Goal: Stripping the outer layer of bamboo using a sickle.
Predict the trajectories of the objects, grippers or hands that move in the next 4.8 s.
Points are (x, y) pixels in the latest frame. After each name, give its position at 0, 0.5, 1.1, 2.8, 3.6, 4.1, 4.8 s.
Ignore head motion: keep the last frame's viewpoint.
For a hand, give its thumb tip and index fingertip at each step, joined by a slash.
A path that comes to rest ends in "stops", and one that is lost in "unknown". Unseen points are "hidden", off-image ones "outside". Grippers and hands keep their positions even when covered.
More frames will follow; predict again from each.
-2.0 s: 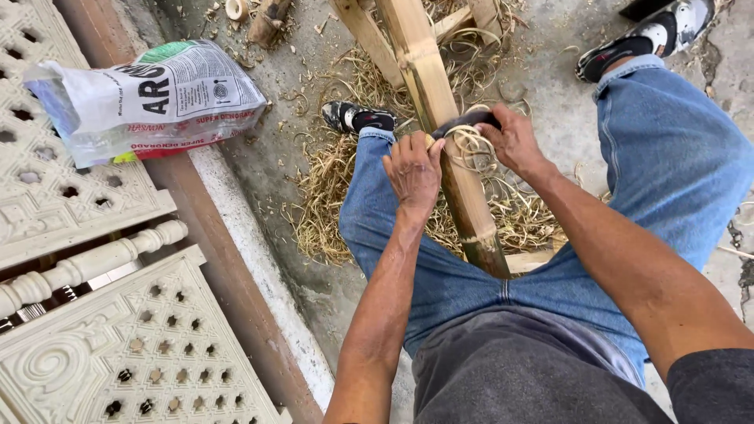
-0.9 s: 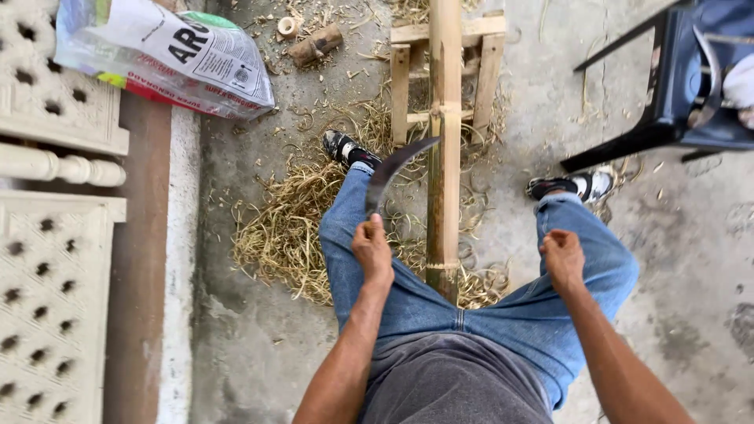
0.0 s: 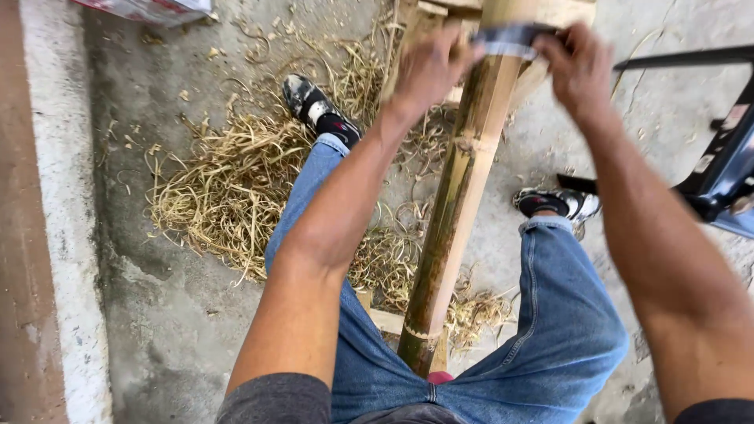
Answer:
curved sickle with wooden handle: (504, 37) (491, 75) (477, 117) (486, 21) (444, 211) (487, 19) (482, 61)
left hand: (478, 62)/(453, 68) (485, 26)/(465, 27) (458, 122)/(438, 119) (460, 25)/(443, 27) (417, 204)/(404, 196) unknown

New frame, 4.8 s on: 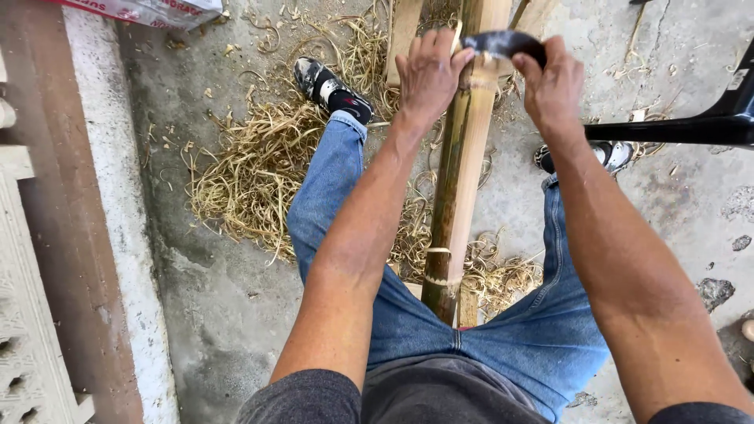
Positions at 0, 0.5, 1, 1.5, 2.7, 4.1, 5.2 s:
curved sickle with wooden handle: (492, 42) (483, 131) (466, 226) (468, 186) (462, 257) (458, 260) (343, 161)
left hand: (472, 50)/(451, 46) (467, 139)/(447, 131) (448, 234)/(432, 220) (447, 189)/(436, 182) (432, 260)/(420, 243) (437, 268)/(421, 260) (325, 237)/(339, 237)
right hand: (521, 50)/(536, 59) (505, 142)/(529, 150) (487, 237)/(505, 245) (492, 199)/(499, 199) (473, 263)/(494, 271) (476, 267)/(493, 268) (425, 227)/(471, 221)

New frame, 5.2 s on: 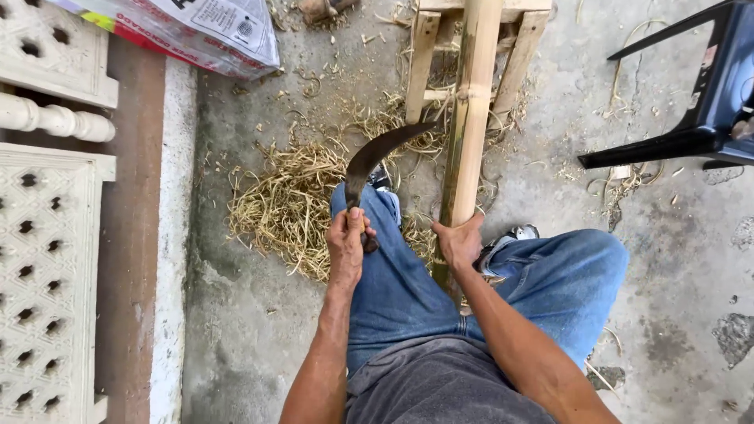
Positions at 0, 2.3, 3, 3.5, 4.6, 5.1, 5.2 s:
curved sickle with wooden handle: (371, 154) (478, 28) (481, 33) (479, 43) (482, 38) (476, 39) (475, 38)
left hand: (355, 212)/(365, 218) (461, 33)/(456, 30) (464, 39)/(448, 44) (461, 42)/(447, 41) (465, 44)/(448, 44) (461, 44)/(445, 52) (458, 27)/(444, 34)

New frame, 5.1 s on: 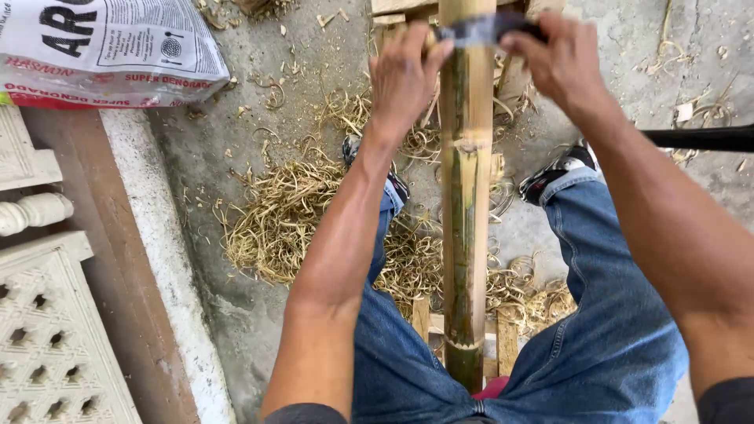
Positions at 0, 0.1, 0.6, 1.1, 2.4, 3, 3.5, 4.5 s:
curved sickle with wooden handle: (475, 28) (474, 28) (467, 25) (472, 120) outside (475, 79) (476, 38) (468, 87)
left hand: (452, 47)/(430, 56) (447, 7)/(428, 15) (446, 41)/(430, 39) (452, 127)/(434, 131) (447, 21)/(435, 22) (447, 100)/(438, 99) (450, 54)/(440, 50) (442, 101)/(428, 107)

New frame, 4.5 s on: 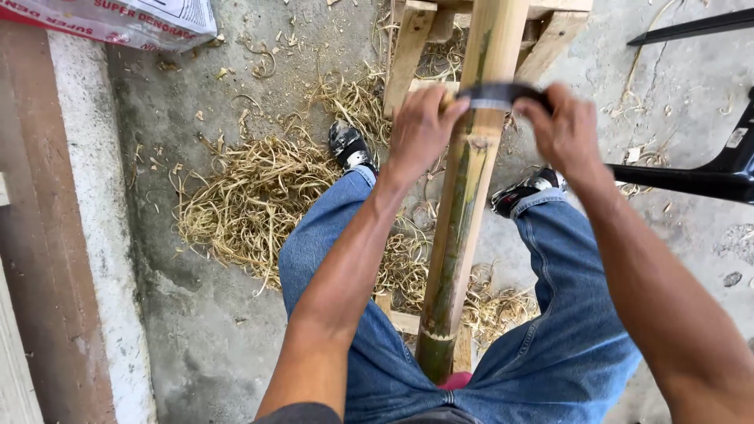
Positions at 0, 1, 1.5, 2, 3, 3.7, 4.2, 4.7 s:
curved sickle with wooden handle: (490, 94) (481, 125) (489, 88) (499, 47) (503, 13) (501, 13) (482, 122) hidden
left hand: (465, 102)/(448, 106) (463, 125)/(442, 128) (479, 5)/outside (469, 73)/(457, 75) (479, 38)/(470, 33) (474, 37)/(464, 49) (456, 135)/(458, 131) (467, 25)/(458, 22)
right hand: (521, 101)/(536, 112) (514, 136)/(518, 142) unknown

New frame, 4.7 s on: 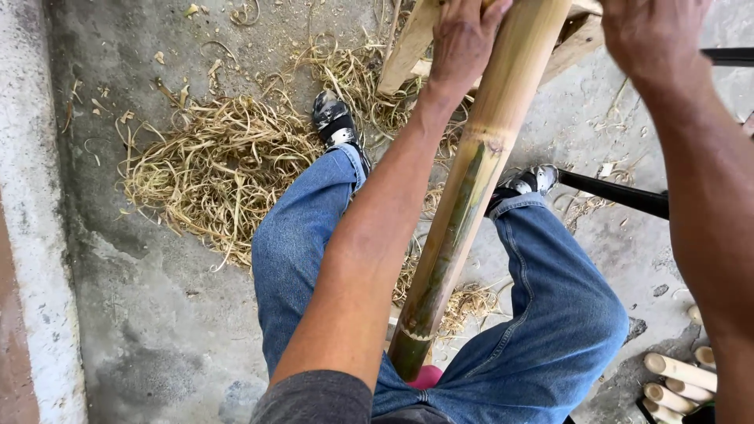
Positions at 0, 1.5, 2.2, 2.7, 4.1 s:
curved sickle with wooden handle: hidden (526, 63) (454, 226) (484, 160) (445, 267)
left hand: (506, 6)/(494, 2) (490, 80)/(474, 89) (429, 228)/(413, 229) (461, 170)/(441, 173) (433, 279)/(415, 274)

